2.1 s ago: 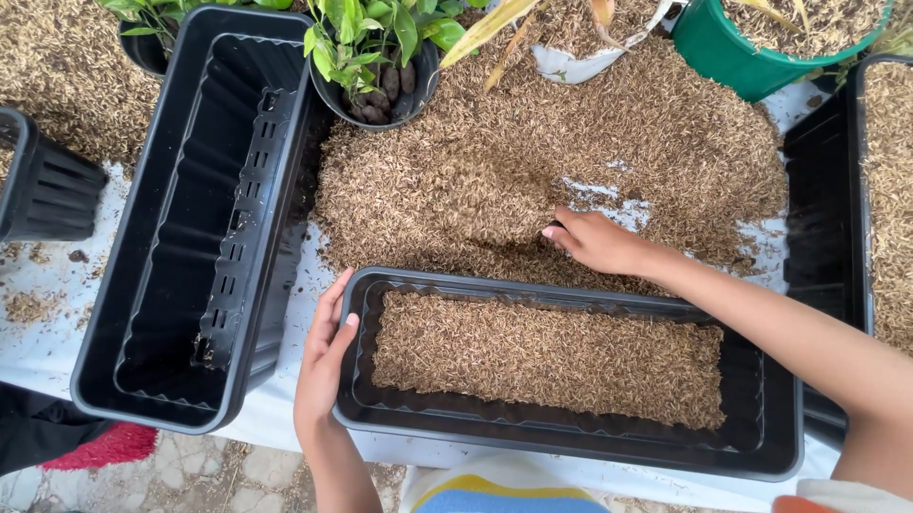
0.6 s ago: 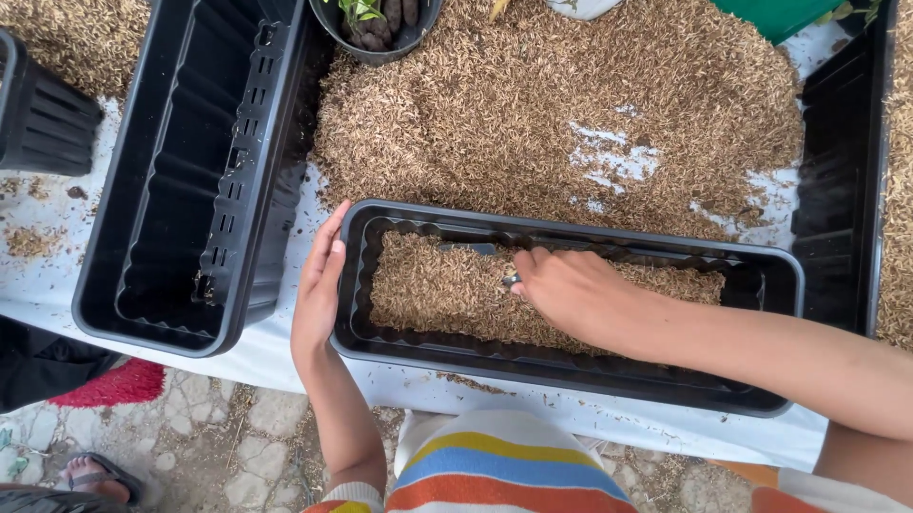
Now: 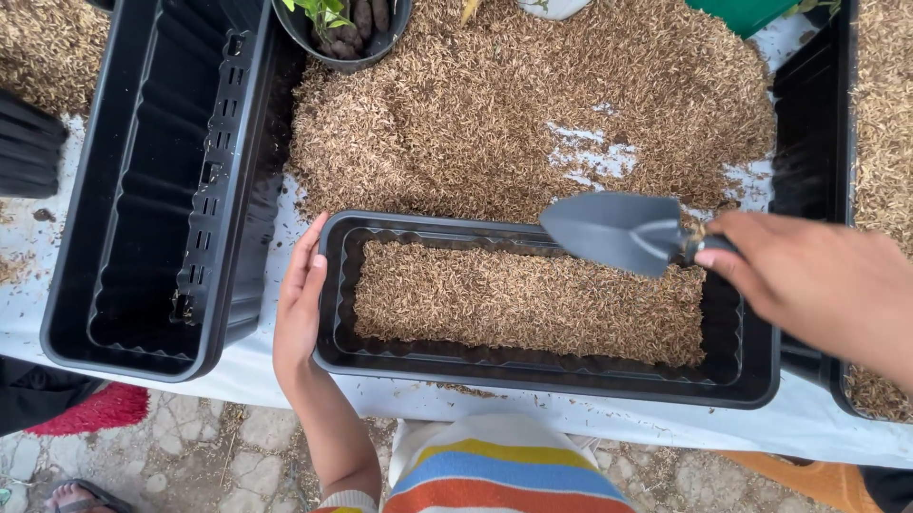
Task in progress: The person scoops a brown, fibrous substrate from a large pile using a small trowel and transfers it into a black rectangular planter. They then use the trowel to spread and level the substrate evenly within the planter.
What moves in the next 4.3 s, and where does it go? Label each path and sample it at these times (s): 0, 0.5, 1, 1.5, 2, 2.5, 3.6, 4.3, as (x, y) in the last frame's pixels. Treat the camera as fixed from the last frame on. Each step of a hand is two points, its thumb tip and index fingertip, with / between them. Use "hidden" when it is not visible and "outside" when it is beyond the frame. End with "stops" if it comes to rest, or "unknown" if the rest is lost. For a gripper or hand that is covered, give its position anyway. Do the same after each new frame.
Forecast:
small dark garden trowel: (649, 238) (603, 161) (488, 140) (494, 133) (515, 125) (576, 171) (695, 212) (762, 68)
right hand: (710, 259)/(728, 253) (639, 179)/(636, 177) (509, 151)/(512, 147) (523, 143)/(523, 145) (553, 148)/(559, 146) (618, 200)/(619, 189) (740, 246)/(757, 229) (789, 99)/(816, 80)

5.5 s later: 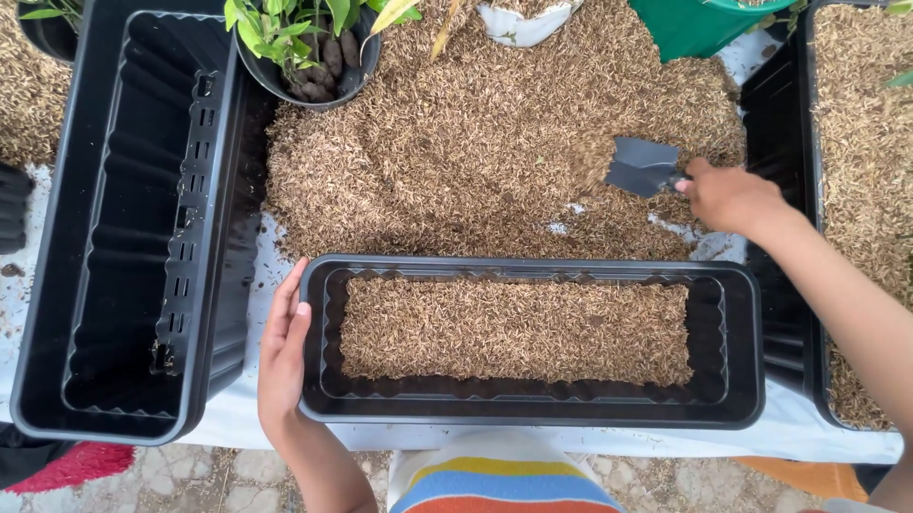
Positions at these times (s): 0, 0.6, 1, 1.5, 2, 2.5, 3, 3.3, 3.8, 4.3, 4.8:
small dark garden trowel: (653, 170) (500, 143) (507, 134) (528, 143) (608, 193) (705, 323) (700, 345) (622, 359) (541, 316) (480, 325) (440, 334)
right hand: (683, 182)/(692, 182) (520, 153)/(524, 146) (532, 156)/(536, 157) (557, 172)/(564, 164) (648, 227)/(671, 246) (769, 351)/(768, 323) (751, 370)/(766, 340) (653, 376)/(673, 349) (576, 335)/(590, 312) (516, 344)/(531, 324) (484, 353)/(479, 330)

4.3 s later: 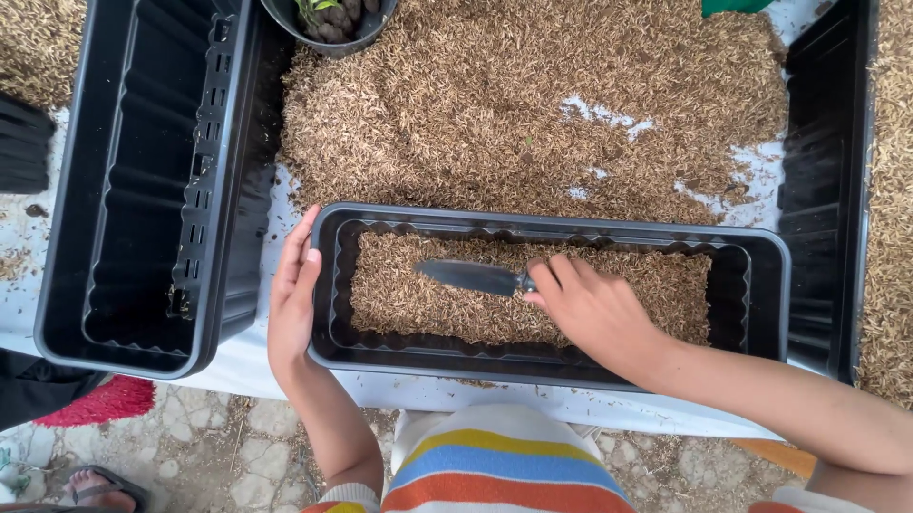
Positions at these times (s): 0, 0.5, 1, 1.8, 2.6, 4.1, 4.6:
small dark garden trowel: (492, 279) (451, 286) (438, 294) (431, 271) (430, 278) (454, 295) (513, 275)
right hand: (529, 299)/(545, 281) (495, 305)/(491, 284) (502, 309)/(480, 286) (506, 293)/(470, 267) (490, 302)/(461, 274) (499, 310)/(485, 287) (558, 301)/(542, 268)

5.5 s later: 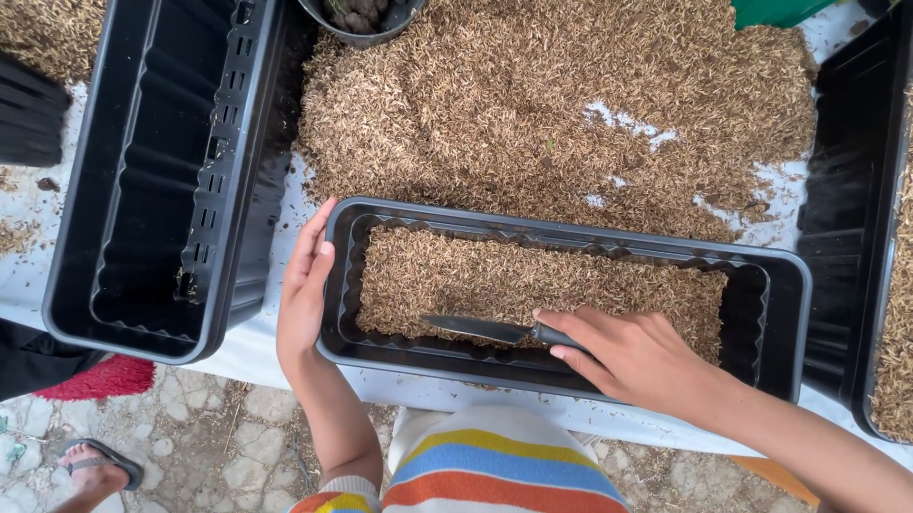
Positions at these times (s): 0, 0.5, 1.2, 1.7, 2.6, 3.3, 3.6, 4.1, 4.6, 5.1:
small dark garden trowel: (502, 332) (516, 329) (515, 293) (565, 314) (548, 306) (619, 331) (677, 317) (723, 343) (719, 375) (756, 357)
left hand: (314, 242)/(318, 202) (317, 243)/(319, 202) (315, 242)/(319, 202) (330, 242)/(331, 201) stops
right hand: (561, 350)/(537, 321) (573, 353)/(552, 323) (578, 309)/(570, 308) (618, 341)/(630, 327) (595, 333)/(603, 326) (673, 355)/(682, 366) (732, 353)/(746, 371) (765, 388)/(785, 387) (760, 423)/(783, 409) (776, 417)/(812, 380)

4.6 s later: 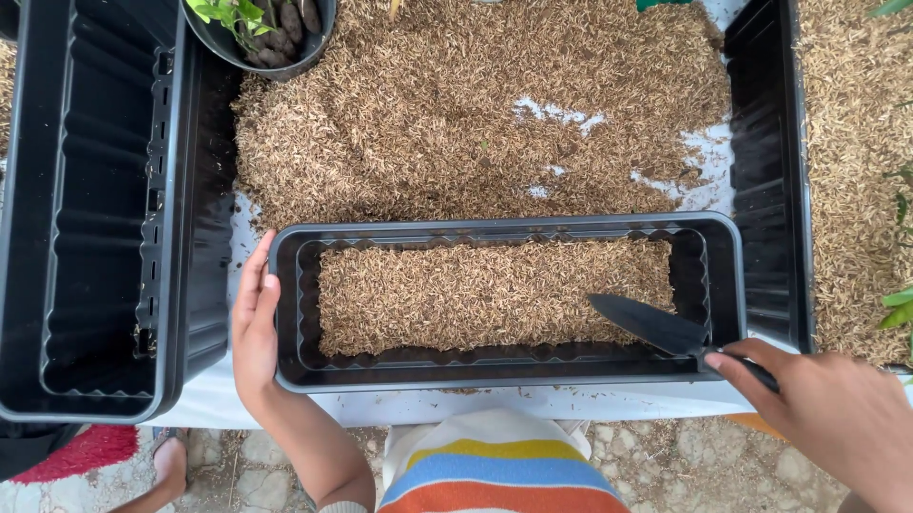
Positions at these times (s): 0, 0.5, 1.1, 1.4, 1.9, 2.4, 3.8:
small dark garden trowel: (678, 336) (706, 313) (644, 305) (676, 312) (711, 312) (715, 311) (654, 286)
right hand: (720, 375)/(742, 359) (732, 367)/(759, 325) (706, 319)/(676, 292) (743, 322)/(713, 301) (801, 321)/(751, 301) (808, 324)/(747, 300) (699, 321)/(713, 296)

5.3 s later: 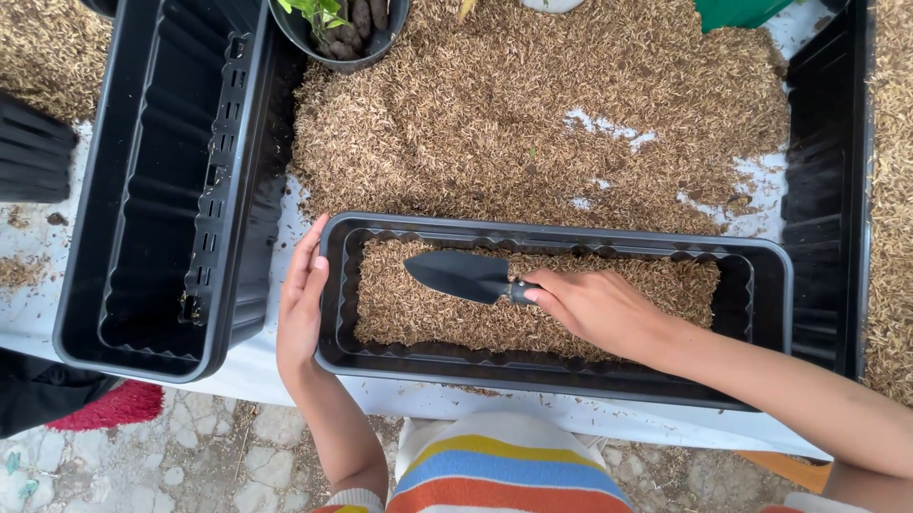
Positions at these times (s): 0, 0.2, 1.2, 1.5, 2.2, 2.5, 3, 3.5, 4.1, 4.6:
small dark garden trowel: (482, 281) (451, 277) (439, 295) (433, 313) (466, 283) (504, 288) (537, 314) (572, 303) (626, 310) (721, 344)
right hand: (538, 298)/(527, 288) (504, 301)/(495, 292) (484, 312)/(473, 286) (485, 321)/(472, 296) (522, 296)/(506, 269) (559, 303)/(541, 277) (598, 328)/(576, 305) (635, 315)/(609, 287) (705, 326)/(668, 293) (797, 360)/(765, 328)

